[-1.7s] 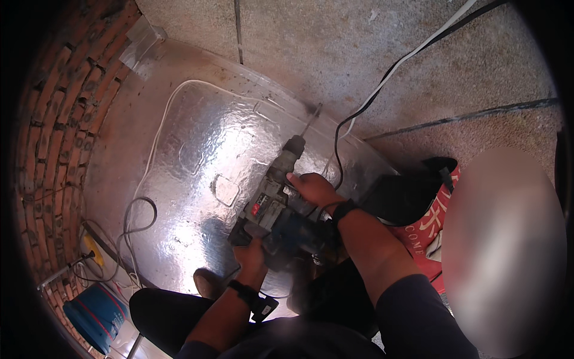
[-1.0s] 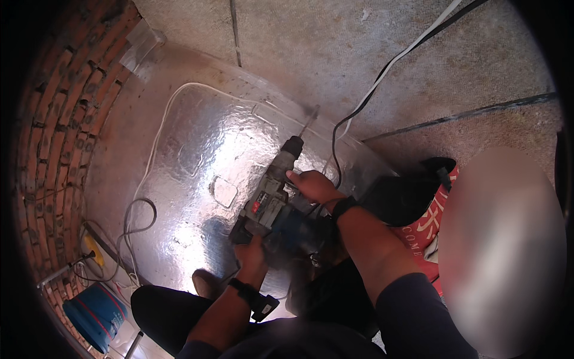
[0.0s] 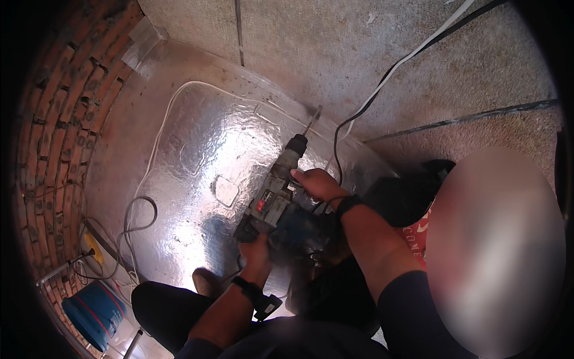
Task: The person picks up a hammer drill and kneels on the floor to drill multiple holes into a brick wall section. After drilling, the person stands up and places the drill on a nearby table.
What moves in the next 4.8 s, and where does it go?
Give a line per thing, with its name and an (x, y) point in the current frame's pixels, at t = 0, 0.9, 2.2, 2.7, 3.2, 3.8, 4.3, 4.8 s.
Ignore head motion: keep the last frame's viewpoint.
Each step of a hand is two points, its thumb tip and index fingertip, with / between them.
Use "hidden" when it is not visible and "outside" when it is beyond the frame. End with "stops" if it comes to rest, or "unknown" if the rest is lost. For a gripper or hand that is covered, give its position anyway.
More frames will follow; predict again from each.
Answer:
gray and blue hammer drill: (277, 204) (262, 214) (252, 224) (248, 223) (243, 234) (228, 241) (227, 241) (239, 234)
left hand: (266, 231)/(261, 225) (249, 242)/(248, 241) (242, 249)/(239, 246) (236, 248)/(235, 246) (231, 257)/(228, 252) (219, 265)/(216, 259) (218, 265)/(216, 259) (227, 258)/(225, 252)
right hand: (294, 171)/(306, 192) (278, 183)/(291, 201) (268, 194)/(281, 209) (263, 194)/(277, 209) (254, 204)/(269, 217) (238, 214)/(254, 225) (238, 214)/(254, 226) (253, 206)/(267, 220)

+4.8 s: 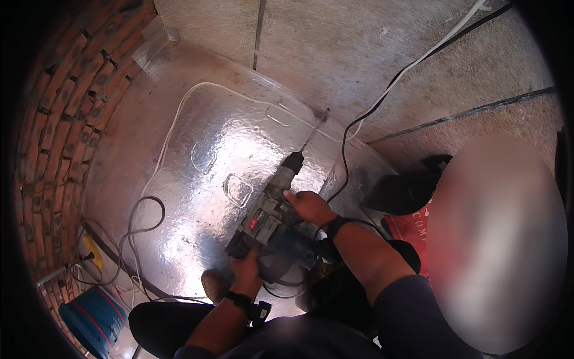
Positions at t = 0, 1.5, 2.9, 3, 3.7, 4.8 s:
gray and blue hammer drill: (270, 222) (302, 187) (304, 186) (303, 186) (285, 205) (158, 227)
left hand: (257, 247)/(253, 243) (292, 215)/(288, 213) (289, 214)/(290, 217) (289, 215)/(290, 218) (272, 233)/(268, 230) (139, 262)/(136, 263)
right hand: (287, 192)/(297, 208) (320, 155)/(330, 175) (319, 153)/(331, 174) (319, 154)/(330, 175) (301, 174)/(311, 195) (180, 186)/(201, 209)

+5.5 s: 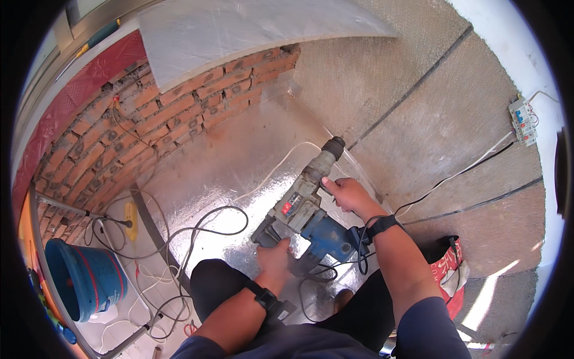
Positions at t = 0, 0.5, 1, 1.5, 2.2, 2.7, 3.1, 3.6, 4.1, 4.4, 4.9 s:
gray and blue hammer drill: (305, 209) (275, 204) (277, 191) (276, 167) (297, 118) (309, 93) (295, 99) (287, 100) (285, 107) (282, 111) (288, 104)
left hand: (287, 237)/(278, 239) (270, 235)/(263, 236) (269, 220)/(263, 220) (260, 192)/(255, 194) (285, 135)/(276, 139) (300, 100)/(292, 101) (283, 108)/(275, 109) (276, 109)/(267, 110) (273, 111)/(263, 114) (271, 115)/(257, 120) (275, 111)/(266, 112)
right hand: (325, 179)/(336, 198) (284, 168)/(307, 186) (287, 153)/(308, 173) (289, 135)/(302, 153) (309, 98)/(315, 115) (319, 80)/(320, 97) (307, 87)/(310, 102) (300, 89)/(302, 105) (296, 95)/(298, 109) (295, 97)/(297, 110) (301, 92)/(303, 107)

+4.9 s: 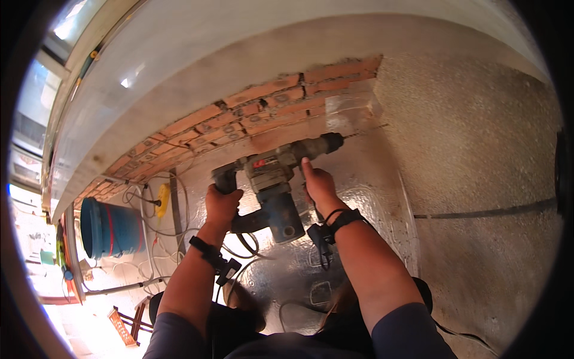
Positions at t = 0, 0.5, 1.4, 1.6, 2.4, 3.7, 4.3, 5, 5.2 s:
gray and blue hammer drill: (271, 180) (273, 174) (273, 175) (274, 173) (273, 162) (284, 168) stops
left hand: (240, 191)/(228, 189) (245, 186)/(235, 184) (244, 186)/(236, 184) (246, 183)/(237, 181) (246, 175)/(238, 173) (256, 177)/(253, 176) stops
right hand: (305, 160)/(305, 183) (306, 157)/(308, 179) (304, 158)/(305, 179) (306, 156)/(304, 178) (305, 148)/(306, 170) (318, 154)/(315, 170) stops

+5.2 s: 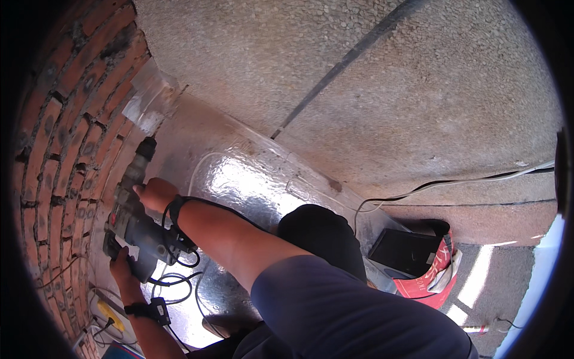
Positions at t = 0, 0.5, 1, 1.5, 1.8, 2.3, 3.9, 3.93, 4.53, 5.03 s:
gray and blue hammer drill: (131, 222) (123, 228) (127, 219) (127, 214) (126, 213) (127, 211) (131, 210) (132, 210) (126, 204) (126, 203)
left hand: (124, 248)/(123, 248) (121, 253)/(121, 255) (122, 245)/(120, 249) (122, 242)/(119, 245) (122, 242)/(118, 245) (122, 240)/(120, 241) (131, 243)/(121, 239) (132, 243)/(121, 239) (123, 234)/(113, 233) (120, 231)/(118, 239)
right hand: (135, 188)/(149, 198) (130, 195)/(143, 204) (130, 187)/(146, 197) (132, 183)/(148, 194) (131, 181)/(147, 192) (133, 179)/(148, 188) (144, 193)/(152, 195) (147, 195)/(155, 196) (151, 189)/(156, 189) (151, 189)/(156, 191)

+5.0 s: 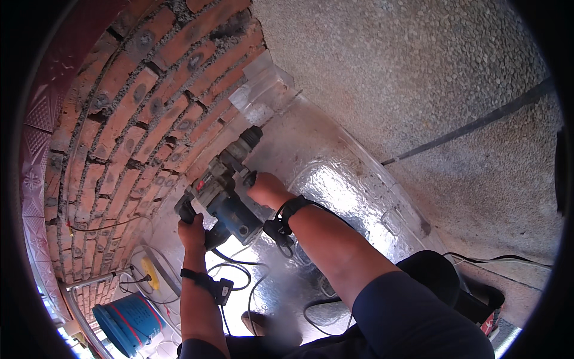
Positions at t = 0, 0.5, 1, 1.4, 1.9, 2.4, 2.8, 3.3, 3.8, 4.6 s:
gray and blue hammer drill: (216, 192) (215, 194) (220, 208) (223, 206) (223, 198) (224, 195) (221, 198) (224, 195) stops
left hand: (199, 215)/(193, 221) (200, 220)/(195, 226) (205, 226)/(200, 231) (207, 223)/(202, 228) (208, 220)/(204, 227) stops
right hand: (250, 189)/(254, 191) (246, 192)/(252, 196) (252, 198)/(258, 199) (256, 199)/(261, 198) (258, 195)/(260, 195) stops

